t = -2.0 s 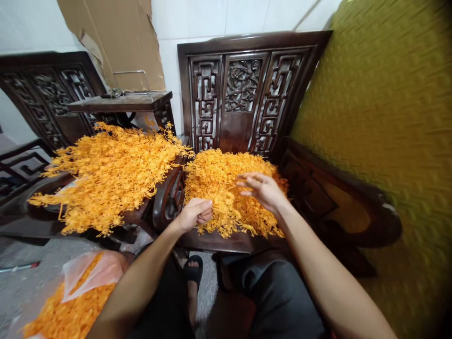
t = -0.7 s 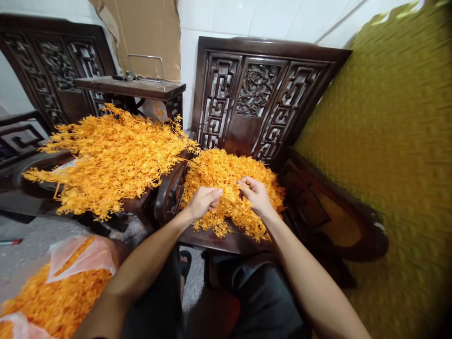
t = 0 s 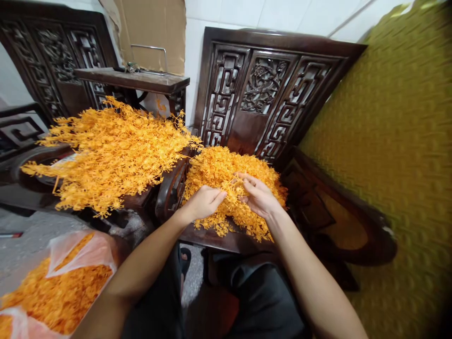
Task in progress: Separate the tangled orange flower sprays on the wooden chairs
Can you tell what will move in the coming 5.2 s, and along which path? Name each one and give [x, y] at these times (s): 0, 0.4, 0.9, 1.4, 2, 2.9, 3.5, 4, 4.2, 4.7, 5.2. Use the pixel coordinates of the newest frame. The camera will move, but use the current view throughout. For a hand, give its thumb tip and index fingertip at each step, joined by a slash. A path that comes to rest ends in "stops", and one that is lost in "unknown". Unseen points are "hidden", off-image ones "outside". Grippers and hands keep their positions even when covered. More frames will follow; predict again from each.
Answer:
orange flower spray: [234, 191] [236, 194] [236, 193] [234, 194] [236, 201] [238, 225] [232, 194] [234, 195] [224, 190] [226, 185] [226, 184]
left hand: [226, 193]/[214, 204] [231, 196]/[215, 205] [229, 192]/[219, 205] [227, 193]/[222, 208] [233, 195]/[221, 208] [232, 217]/[213, 223] [226, 192]/[216, 206] [231, 198]/[217, 210] [218, 187]/[203, 199] [213, 179]/[206, 189] [216, 181]/[210, 190]
right hand: [241, 183]/[237, 177] [241, 189]/[239, 181] [243, 181]/[238, 193] [243, 188]/[236, 187] [237, 186]/[242, 191] [256, 173]/[260, 184] [241, 190]/[235, 188] [232, 195]/[239, 201] [265, 179]/[269, 187] [252, 180]/[246, 181] [229, 188]/[228, 184]

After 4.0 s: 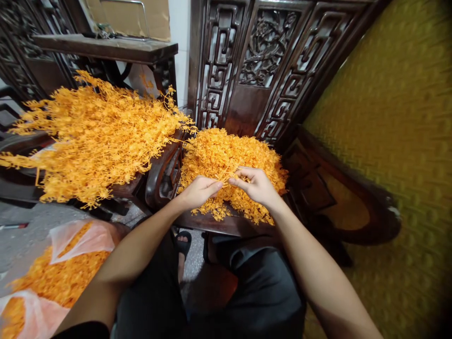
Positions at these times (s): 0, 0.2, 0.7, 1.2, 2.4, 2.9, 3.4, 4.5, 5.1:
orange flower spray: [228, 180] [218, 176] [220, 170] [220, 169] [228, 171] [226, 172] [221, 169] [230, 179] [224, 180]
left hand: [225, 183]/[211, 196] [210, 172]/[196, 186] [206, 164]/[198, 175] [210, 166]/[203, 176] [215, 170]/[207, 182] [214, 170]/[203, 184] [211, 165]/[203, 179] [219, 178]/[207, 192] [214, 176]/[204, 190]
right hand: [226, 180]/[235, 185] [262, 161]/[267, 170] [248, 163]/[243, 165] [223, 172]/[223, 168] [254, 159]/[246, 156] [257, 165]/[248, 157] unknown

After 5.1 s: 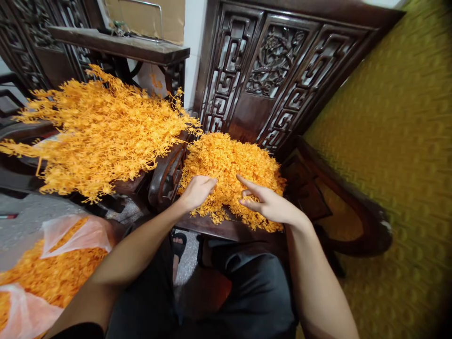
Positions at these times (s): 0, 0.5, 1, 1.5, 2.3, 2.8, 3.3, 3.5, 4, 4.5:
orange flower spray: [227, 184] [228, 184] [230, 183] [235, 191] [256, 274] hidden hidden hidden hidden hidden
left hand: [218, 178]/[207, 192] [219, 181]/[209, 195] [225, 188]/[219, 194] [238, 199]/[237, 184] [226, 255]/[228, 244] [235, 258]/[245, 241] [167, 147]/[168, 130] [156, 123]/[156, 116] [140, 132]/[151, 101] [147, 134]/[134, 100]
right hand: [240, 198]/[234, 176] [281, 162]/[281, 170] [261, 161]/[247, 163] [248, 176]/[242, 188] [265, 273]/[266, 272] unknown

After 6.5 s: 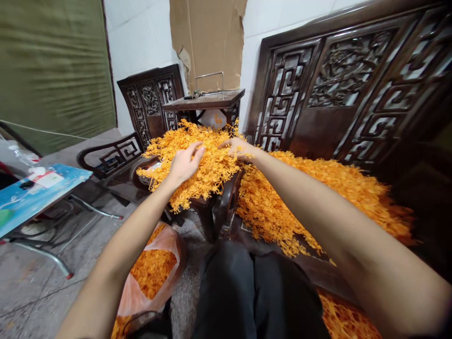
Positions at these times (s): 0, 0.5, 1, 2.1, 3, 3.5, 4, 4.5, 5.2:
orange flower spray: [225, 151] [230, 119] outside [339, 215] [381, 296] hidden hidden hidden hidden
left hand: [205, 151]/[204, 142] [197, 170]/[191, 154] [201, 173]/[192, 159] [298, 195]/[302, 203] [249, 253]/[235, 240] [228, 311]/[209, 278] unknown
right hand: [222, 155]/[219, 151] [241, 116]/[236, 115] outside [410, 221]/[370, 221] outside unknown

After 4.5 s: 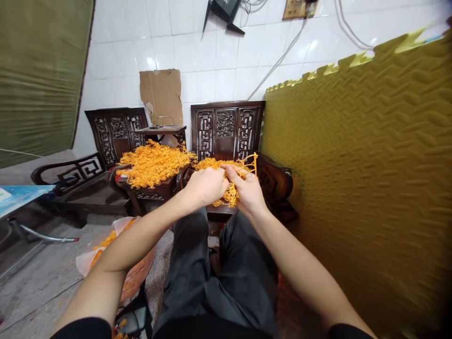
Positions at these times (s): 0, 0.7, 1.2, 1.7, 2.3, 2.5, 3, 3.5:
orange flower spray: [234, 175] [228, 187] [227, 184] [238, 179] [220, 200] [219, 187] [223, 169] [220, 168]
left hand: [224, 178]/[220, 180] [235, 151]/[234, 157] [224, 137]/[224, 149] [218, 176]/[230, 152] [212, 209]/[208, 211] [213, 194]/[216, 191] [227, 163]/[229, 173] [219, 169]/[219, 176]
right hand: [226, 167]/[222, 169] [219, 182]/[226, 192] [218, 192]/[216, 188] [229, 185]/[230, 183] [227, 204]/[226, 204] [227, 185]/[223, 185] [225, 167]/[222, 166] [226, 163]/[226, 150]

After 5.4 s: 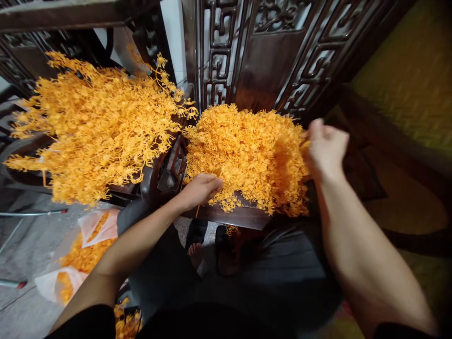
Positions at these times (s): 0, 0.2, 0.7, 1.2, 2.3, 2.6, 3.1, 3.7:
orange flower spray: [234, 176] [240, 172] [243, 176] [248, 180] [237, 184] [239, 185] [239, 187] [236, 194]
left hand: [227, 178]/[217, 191] [231, 175]/[222, 189] [229, 182]/[221, 190] [237, 185]/[224, 198] [226, 194]/[219, 196] [222, 197]/[222, 196] [218, 200]/[218, 200] [220, 204]/[215, 205]
right hand: [308, 116]/[287, 133] [261, 138]/[259, 145] [260, 148]/[259, 136] [255, 162]/[251, 160] [239, 152]/[239, 139] [228, 184]/[223, 181] [245, 168]/[239, 159] [270, 147]/[263, 146]

